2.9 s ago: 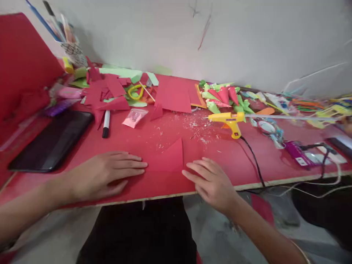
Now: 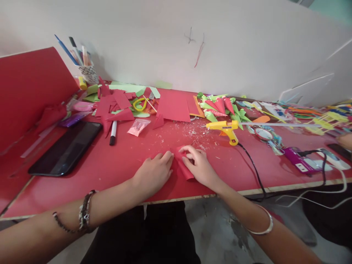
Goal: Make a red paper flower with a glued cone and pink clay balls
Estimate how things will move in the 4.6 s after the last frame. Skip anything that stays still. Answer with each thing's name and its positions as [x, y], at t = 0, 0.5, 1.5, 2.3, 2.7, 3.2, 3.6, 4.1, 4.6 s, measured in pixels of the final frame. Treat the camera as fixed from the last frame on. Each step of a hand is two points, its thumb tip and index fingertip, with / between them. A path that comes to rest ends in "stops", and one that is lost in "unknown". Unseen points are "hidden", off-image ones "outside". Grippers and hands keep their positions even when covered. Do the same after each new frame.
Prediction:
red folding paper: [169, 166] [164, 162] [166, 162] [162, 161] [173, 180] [170, 185] [168, 172] [167, 168] [167, 167]
red paper strip: [185, 166] [186, 162] [185, 158] [119, 105] [122, 106] stops
left hand: [170, 168]/[172, 158] [180, 193]/[179, 164] [181, 166]/[176, 169] [117, 114]/[113, 105] [143, 174]/[170, 159] [153, 182]/[157, 181] [159, 188]/[158, 184] [155, 172]/[144, 179] [154, 167]/[144, 177]
right hand: [184, 157]/[180, 154] [187, 163]/[182, 154] [188, 160]/[185, 149] [170, 170]/[167, 147] [180, 168]/[175, 172] [182, 176]/[173, 174] [183, 179]/[178, 182] [181, 168]/[184, 176] [181, 165]/[185, 173]

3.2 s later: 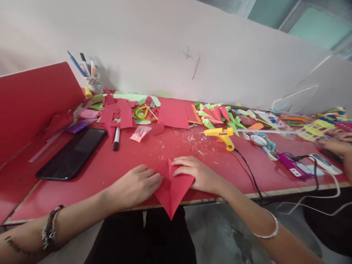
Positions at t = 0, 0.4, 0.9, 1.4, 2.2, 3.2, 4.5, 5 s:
red folding paper: [171, 188] [170, 176] [168, 173] [168, 171] [168, 173] [170, 169] [172, 170] [169, 168]
left hand: [155, 186]/[158, 185] [161, 192]/[160, 188] [157, 176]/[146, 183] [156, 172]/[146, 181] [157, 178]/[164, 167] [143, 184]/[167, 170] [152, 186]/[166, 156] [152, 172]/[161, 175]
right hand: [182, 180]/[174, 178] [183, 183]/[178, 186] [181, 172]/[185, 180] [181, 170]/[185, 177] [180, 169]/[183, 176] [157, 196]/[147, 185] [195, 182]/[192, 169] [182, 180]/[173, 168]

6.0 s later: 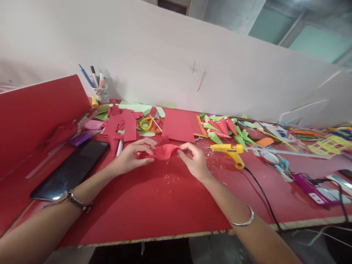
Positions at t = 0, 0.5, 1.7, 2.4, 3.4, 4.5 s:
red folding paper: [164, 152] [167, 152] [166, 155] [166, 159] [160, 170] [161, 167]
left hand: [152, 160]/[151, 158] [155, 160]/[151, 160] [163, 164]/[162, 166] [164, 168]/[164, 171] [160, 175]/[160, 187] [167, 170]/[164, 188]
right hand: [178, 150]/[180, 152] [174, 156]/[173, 158] [168, 164]/[167, 168] [166, 167]/[164, 162] [165, 177]/[168, 175] [166, 169]/[173, 185]

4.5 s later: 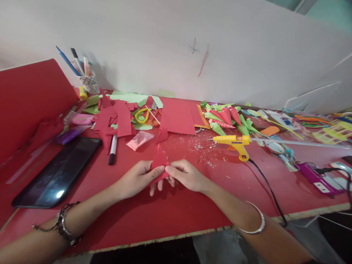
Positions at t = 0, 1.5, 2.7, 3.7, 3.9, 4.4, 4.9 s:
left hand: [167, 169]/[164, 188] [166, 169]/[153, 187] [156, 161]/[160, 176] [165, 166]/[166, 173] [165, 166]/[163, 175] [158, 157]/[156, 177] [163, 170]/[162, 189]
right hand: [165, 168]/[174, 184] [166, 165]/[173, 182] [167, 169]/[172, 172] [168, 161]/[174, 173] [168, 162]/[174, 173] [168, 171]/[164, 167] [169, 163]/[172, 162]

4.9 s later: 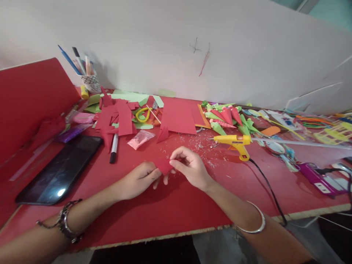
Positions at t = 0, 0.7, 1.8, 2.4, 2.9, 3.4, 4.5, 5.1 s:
red folding paper: [164, 166] [167, 168] [159, 179] [165, 165] [168, 169] [166, 173] [168, 171] [165, 172]
thin wooden stick: [155, 114] [155, 114] [155, 114] [155, 114] [155, 114] [155, 114] [148, 111] [149, 103]
left hand: [164, 169]/[162, 188] [163, 162]/[157, 178] [165, 165]/[158, 180] [166, 167]/[163, 180] [167, 170]/[162, 182] [164, 165]/[152, 176] stops
right hand: [170, 162]/[173, 161] [172, 157]/[176, 158] [162, 176]/[173, 187] [166, 167]/[174, 180] [167, 165]/[170, 179] [171, 159]/[176, 175] [156, 123]/[153, 123] [151, 109]/[152, 108]

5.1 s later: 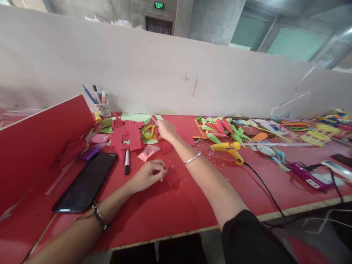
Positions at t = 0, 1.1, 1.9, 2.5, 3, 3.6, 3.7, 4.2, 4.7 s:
red folding paper: [173, 177] [174, 175] [174, 175] [176, 183] stops
thin wooden stick: [155, 122] [189, 140] [191, 135] [179, 194] [173, 190] [170, 191] [170, 191] [170, 192] [177, 187]
left hand: [168, 170]/[163, 182] [167, 166]/[163, 176] [168, 166]/[163, 176] [171, 174]/[169, 179] [171, 178]/[171, 180] [170, 178]/[172, 180] [170, 178]/[172, 180] [174, 188]/[174, 182] [176, 190]/[171, 190]
right hand: [156, 126]/[157, 126] [190, 134]/[191, 130] [194, 131]/[195, 128] [187, 179]/[181, 175] [186, 185]/[180, 177] [182, 192]/[176, 188] [182, 191]/[176, 189] [181, 191]/[180, 191] [180, 188]/[181, 191]

